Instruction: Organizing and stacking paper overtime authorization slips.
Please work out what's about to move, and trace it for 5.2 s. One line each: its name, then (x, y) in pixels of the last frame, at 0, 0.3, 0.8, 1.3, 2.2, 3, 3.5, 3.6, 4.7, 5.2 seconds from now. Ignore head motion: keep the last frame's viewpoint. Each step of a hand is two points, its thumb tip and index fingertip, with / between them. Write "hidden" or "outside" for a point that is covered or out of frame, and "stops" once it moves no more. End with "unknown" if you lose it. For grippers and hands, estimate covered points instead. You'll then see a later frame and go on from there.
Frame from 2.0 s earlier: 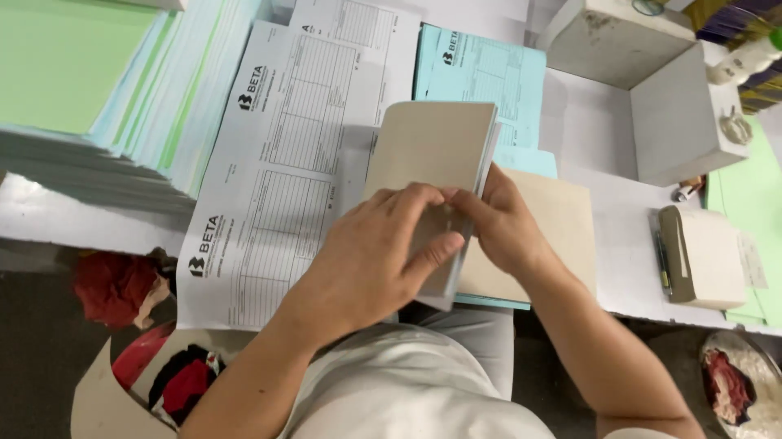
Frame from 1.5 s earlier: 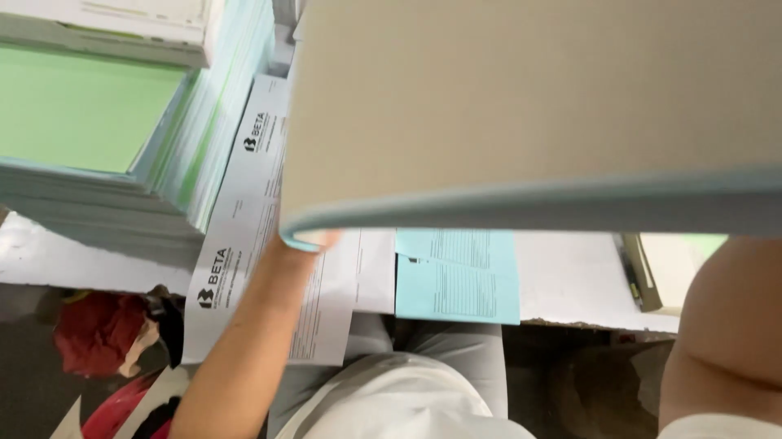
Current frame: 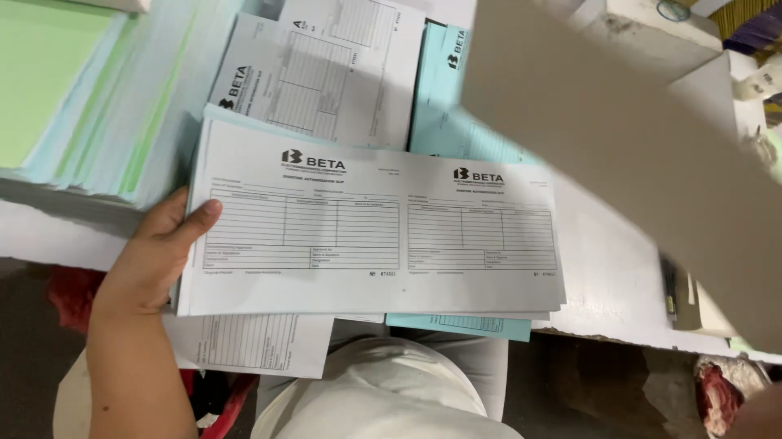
thick stack of white and blue slips: (373, 226) (364, 236) (331, 252) (345, 247) (429, 237) (354, 238) (355, 233) (356, 232) (393, 225) (394, 222)
white and tan cardboard sheet: hidden (627, 249) (621, 210) (608, 190) stops
left hand: (217, 203)/(227, 191) (212, 208)/(217, 198) (189, 210)/(193, 208) (151, 257)/(156, 222) (187, 245)/(190, 213) (232, 224)/(200, 216) (502, 332)/(518, 287) (501, 325)/(519, 285) (496, 278)/(489, 282) (497, 282)/(490, 285)

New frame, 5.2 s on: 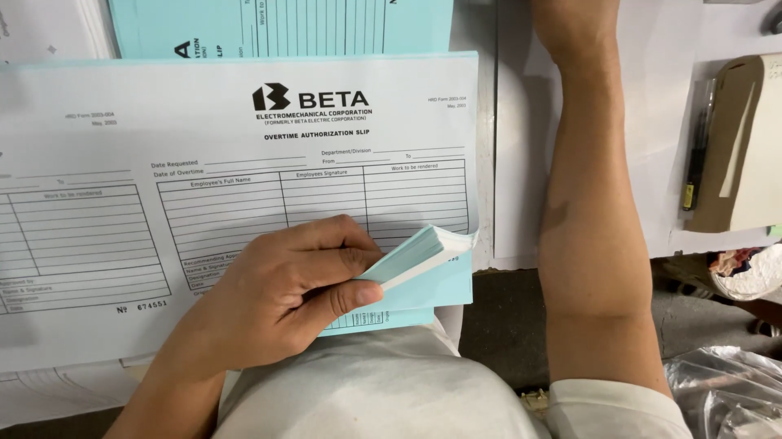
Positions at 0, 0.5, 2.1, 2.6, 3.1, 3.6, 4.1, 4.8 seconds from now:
thick stack of white and blue slips: (171, 205) (172, 204) (178, 217) (181, 228) (181, 229) (190, 238) (189, 202) (170, 197)
left hand: (381, 295)/(386, 279) (388, 305)/(423, 261) (415, 326)/(404, 309) (418, 347)/(395, 318) (420, 339)/(400, 314) (416, 347)/(401, 323) (403, 343)/(386, 318) (399, 360)/(385, 326)

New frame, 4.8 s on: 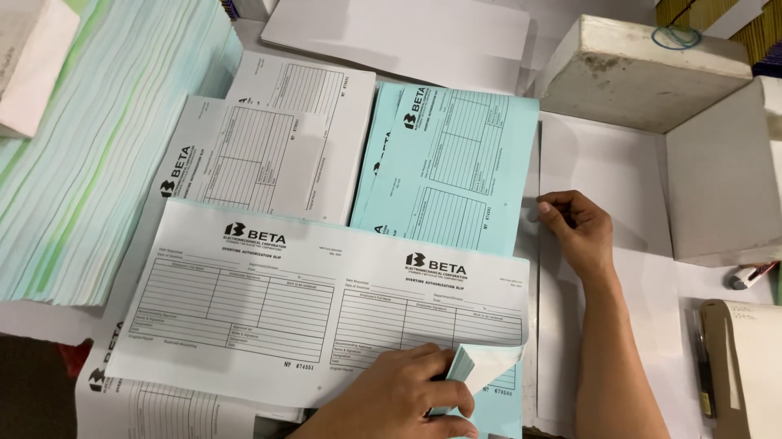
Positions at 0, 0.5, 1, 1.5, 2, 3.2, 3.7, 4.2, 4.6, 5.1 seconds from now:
thick stack of white and blue slips: (336, 311) (346, 310) (326, 301) (309, 338) (282, 367) (271, 288) outside outside (665, 322) (570, 293)
left hand: outside/(458, 418) (475, 438)/(452, 418) outside/(467, 418) (468, 420)/(469, 393) (461, 417)/(449, 397) (391, 281)/(408, 182) unknown
right hand: (541, 205)/(542, 201) (539, 202)/(540, 201) (542, 202)/(541, 201) (572, 265)/(572, 250) (521, 361)/(518, 330) (430, 354)/(449, 298) (613, 392)/(571, 322) outside/(677, 435) (632, 400)/(636, 386) (638, 435)/outside

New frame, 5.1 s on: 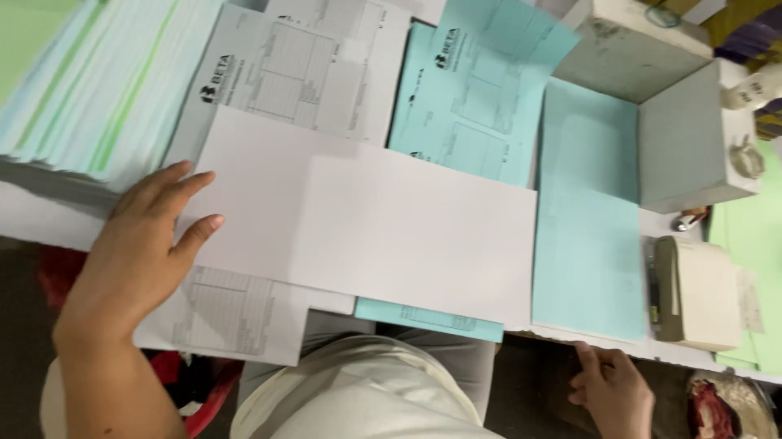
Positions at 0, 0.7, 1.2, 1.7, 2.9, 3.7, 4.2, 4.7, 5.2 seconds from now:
blank white backing sheet: (360, 213) (386, 224) (560, 17) outside outside stops
loose bunch of white and blue slips: hidden hidden hidden hidden hidden (294, 174) (482, 157) (454, 194) (457, 182)
left hand: (225, 218)/(210, 177) (255, 218)/(235, 156) (276, 222)/(259, 165) (298, 206)/(284, 152) (314, 188)/(298, 134) (146, 255)/(146, 235) (250, 247)/(256, 224) (334, 294)/(342, 272) (385, 354)/(387, 334)
right hand: (586, 342)/(590, 355) (546, 287)/(570, 283) (636, 104)/(653, 89) (559, 20)/outside (388, 260)/(384, 224) (359, 280)/(330, 253) (415, 356)/(453, 312) (418, 356)/(436, 335) (438, 332)/(446, 327)

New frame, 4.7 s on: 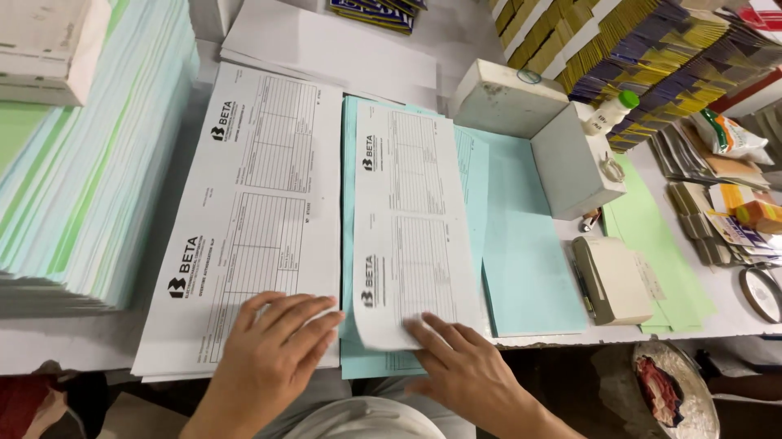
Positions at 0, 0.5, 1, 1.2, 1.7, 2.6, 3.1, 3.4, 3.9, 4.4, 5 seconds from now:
loose bunch of white and blue slips: (413, 226) (415, 214) (451, 198) (400, 155) (260, 235) (405, 229) (418, 231) (418, 226) (425, 152) (261, 245) (242, 249)
left hand: (329, 336)/(333, 313) (390, 378)/(388, 359) (416, 381)/(399, 326) (414, 378)/(402, 330) outside (260, 371)/(257, 336) (223, 373)/(213, 327) (200, 355)/(195, 327) (150, 365)/(132, 324) (95, 375)/(71, 343) (108, 370)/(97, 349)
right hand: (415, 379)/(426, 355) (428, 350)/(434, 343) (504, 218)/(503, 171) (433, 216)/(402, 197) (286, 364)/(285, 342) (424, 365)/(430, 345) (425, 365)/(416, 340) (449, 359)/(447, 345) (484, 250)/(445, 187) (272, 388)/(292, 348) (282, 341)/(296, 325)

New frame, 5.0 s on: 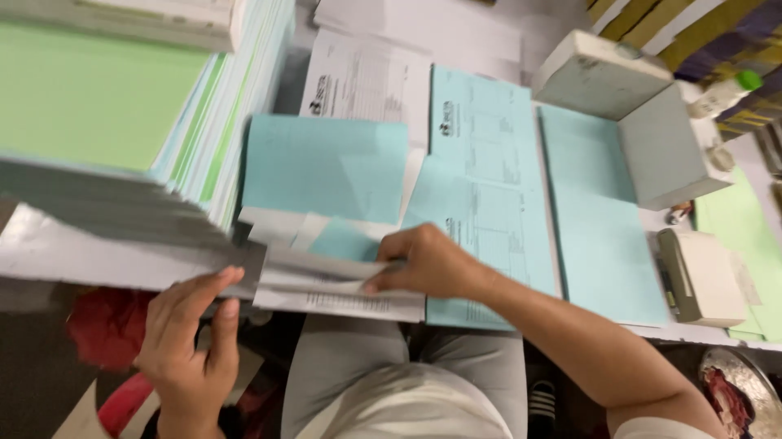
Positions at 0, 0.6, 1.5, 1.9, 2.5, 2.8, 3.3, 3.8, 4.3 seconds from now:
loose bunch of white and blue slips: (336, 201) (445, 193) (497, 195) (449, 145) (410, 181) (433, 184) (492, 193) (497, 193) (418, 161)
left hand: (235, 291)/(227, 272) (319, 323)/(313, 307) (316, 320)/(314, 313) (324, 315)/(319, 305) (330, 298)/(271, 254) (302, 313)/(311, 287) (299, 317)/(307, 295) (304, 309)/(305, 293) (327, 306)/(324, 294)
right hand: (369, 289)/(379, 277) (507, 294)/(489, 279) (576, 264)/(584, 241) (500, 288)/(483, 248) (405, 271)/(402, 260) (478, 292)/(483, 274) (509, 330)/(519, 332) (548, 276)/(556, 259) (427, 292)/(427, 260)

